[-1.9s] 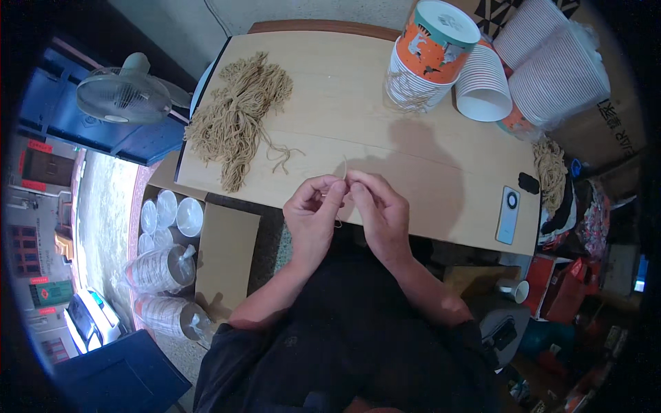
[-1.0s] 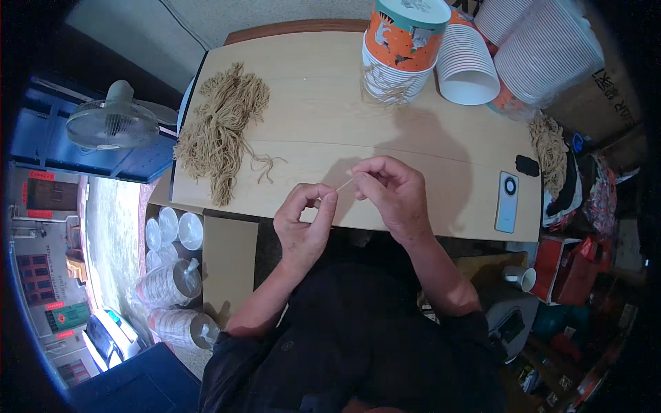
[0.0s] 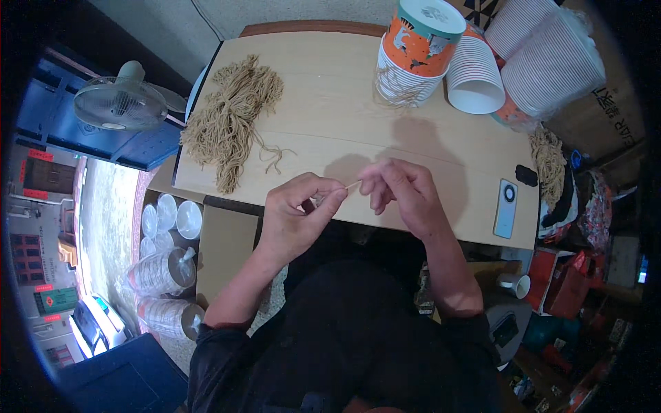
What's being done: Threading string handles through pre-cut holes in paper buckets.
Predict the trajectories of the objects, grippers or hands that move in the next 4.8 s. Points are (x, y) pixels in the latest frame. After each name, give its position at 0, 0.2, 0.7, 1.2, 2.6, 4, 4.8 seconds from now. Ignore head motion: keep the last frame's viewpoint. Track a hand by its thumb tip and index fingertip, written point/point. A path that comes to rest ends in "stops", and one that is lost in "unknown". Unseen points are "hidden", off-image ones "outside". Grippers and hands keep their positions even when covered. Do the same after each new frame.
short tan string: (347, 187) (346, 190) (348, 195) (349, 195) (312, 214) (300, 183) (390, 136)
paper bucket with white interior: (476, 95) (476, 95) (476, 95) (476, 95) (475, 94) (389, 138) (400, 148)
left hand: (341, 193)/(341, 190) (338, 196)/(338, 191) (340, 199)/(341, 195) (340, 196)/(340, 197) (311, 186)/(316, 193) (288, 182)/(299, 186) (381, 134)/(382, 142)
right hand: (384, 163)/(362, 173) (364, 175)/(354, 191) (361, 194)/(363, 199) (366, 196)/(369, 193) (469, 78)/(464, 86) (385, 185)/(378, 176) (431, 114)/(434, 106)

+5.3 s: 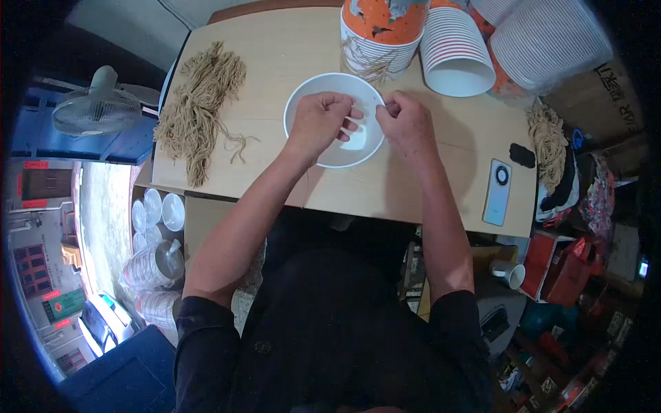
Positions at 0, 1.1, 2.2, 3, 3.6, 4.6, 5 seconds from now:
short tan string: (357, 101) (344, 136) (363, 139) (360, 116) (360, 109) stops
left hand: (348, 102)/(355, 108) (329, 126)/(342, 131) (351, 134)/(357, 141) (351, 115)/(351, 123) (352, 108)/(345, 117) (357, 106)/(354, 113) (355, 106)/(353, 112)
right hand: (380, 110)/(383, 108) (359, 152)/(366, 125) (378, 124)/(381, 154) (409, 104)/(405, 118) (379, 116)/(378, 115) stops

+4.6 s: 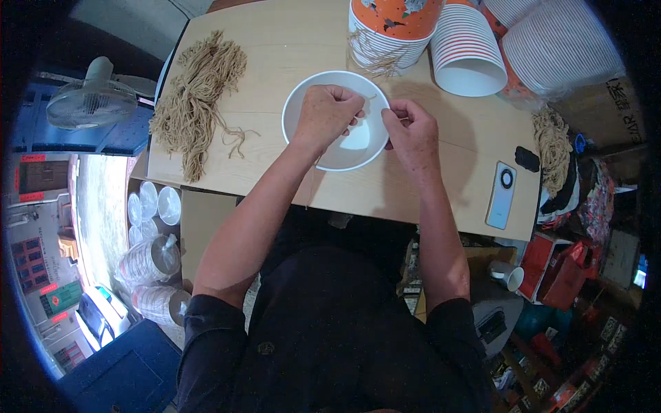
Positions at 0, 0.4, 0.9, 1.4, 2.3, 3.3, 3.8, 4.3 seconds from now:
short tan string: (368, 98) (367, 99) (363, 99) (365, 100) (367, 99) (370, 101) (369, 109) (370, 111)
paper bucket with white interior: (337, 122) (334, 123) (334, 123) (334, 124) (332, 126) (328, 123) (322, 120) (321, 119)
right hand: (385, 111)/(384, 110) (383, 112)/(383, 110) (383, 112)/(382, 111) (384, 112)/(383, 111) (380, 113)/(381, 112) (383, 112)/(371, 96) (378, 115)/(371, 104) (382, 117)/(375, 100)

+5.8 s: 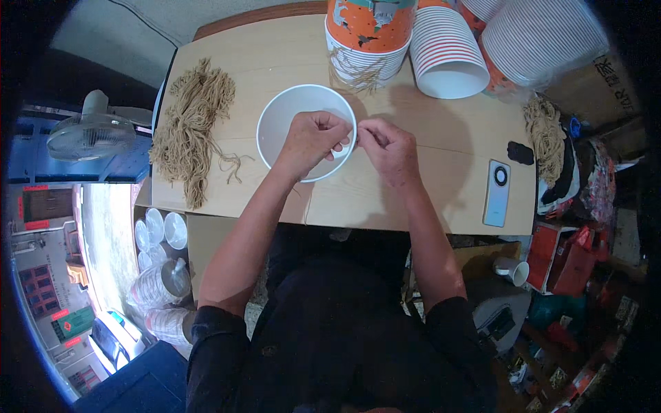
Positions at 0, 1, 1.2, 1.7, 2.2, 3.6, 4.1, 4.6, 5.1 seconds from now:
short tan string: (355, 127) (360, 137) (368, 142) (379, 139) (372, 161) (380, 191) (384, 179) (381, 172) (377, 187)
paper bucket with white interior: (307, 133) (316, 139) (321, 138) (342, 140) (346, 149) (364, 165) (340, 183) stops
left hand: (349, 126)/(347, 134) (351, 143)/(347, 151) (360, 149)/(355, 157) (380, 145)/(372, 146) (384, 141)/(372, 157) (390, 182)/(390, 182) (393, 149)/(395, 153) (386, 175)/(390, 182) (373, 178)/(376, 180)
right hand: (360, 132)/(361, 128) (417, 107)/(416, 106) (412, 113)/(412, 110) (411, 122)/(411, 119) (416, 123)/(414, 119) (423, 131)/(422, 128) (405, 193)/(404, 190) (392, 161)/(388, 156) (387, 171)/(377, 150)

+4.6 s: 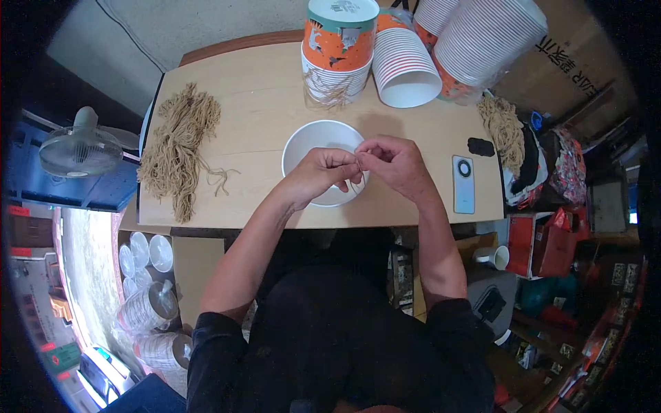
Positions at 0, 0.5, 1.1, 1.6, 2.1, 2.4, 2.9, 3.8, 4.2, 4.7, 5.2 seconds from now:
short tan string: (355, 167) (353, 180) (342, 183) (344, 179) (347, 181) (346, 181) (345, 174) (345, 178) (346, 183) (345, 184) (341, 185)
left hand: (360, 168)/(363, 175) (349, 172)/(351, 175) (337, 174)/(340, 177) (339, 166)/(344, 177) (343, 172)/(346, 181) (343, 171)/(346, 181) (340, 170)/(342, 169) (343, 181)/(342, 175) (338, 184)/(341, 180) (336, 184)/(337, 182) (334, 179)/(337, 180)
right hand: (363, 157)/(360, 154) (360, 166)/(350, 151) (350, 181)/(346, 177) (351, 176)/(351, 172) (354, 176)/(353, 175) (352, 177)/(352, 175) (347, 177)/(350, 174) (348, 178)/(351, 175) (352, 177)/(353, 172) (357, 174)/(360, 166) (346, 197)/(351, 186)

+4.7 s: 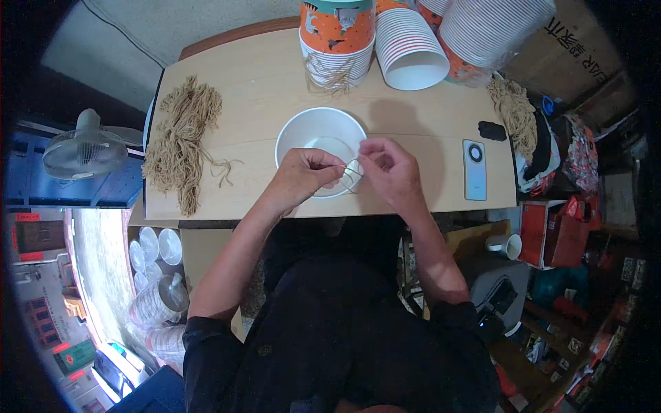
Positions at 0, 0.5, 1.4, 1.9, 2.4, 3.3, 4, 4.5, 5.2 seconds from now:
short tan string: (349, 170) (344, 172) (345, 174) (343, 173) (339, 176) (343, 176) (343, 173) (338, 172) (335, 176)
right hand: (361, 160)/(364, 151) (350, 184)/(355, 173) (352, 178)/(355, 170) (351, 180)/(357, 172) (347, 186)/(351, 182) (351, 175)/(350, 172) (349, 173)/(349, 168) (344, 174)/(345, 168) (342, 179)/(342, 170)

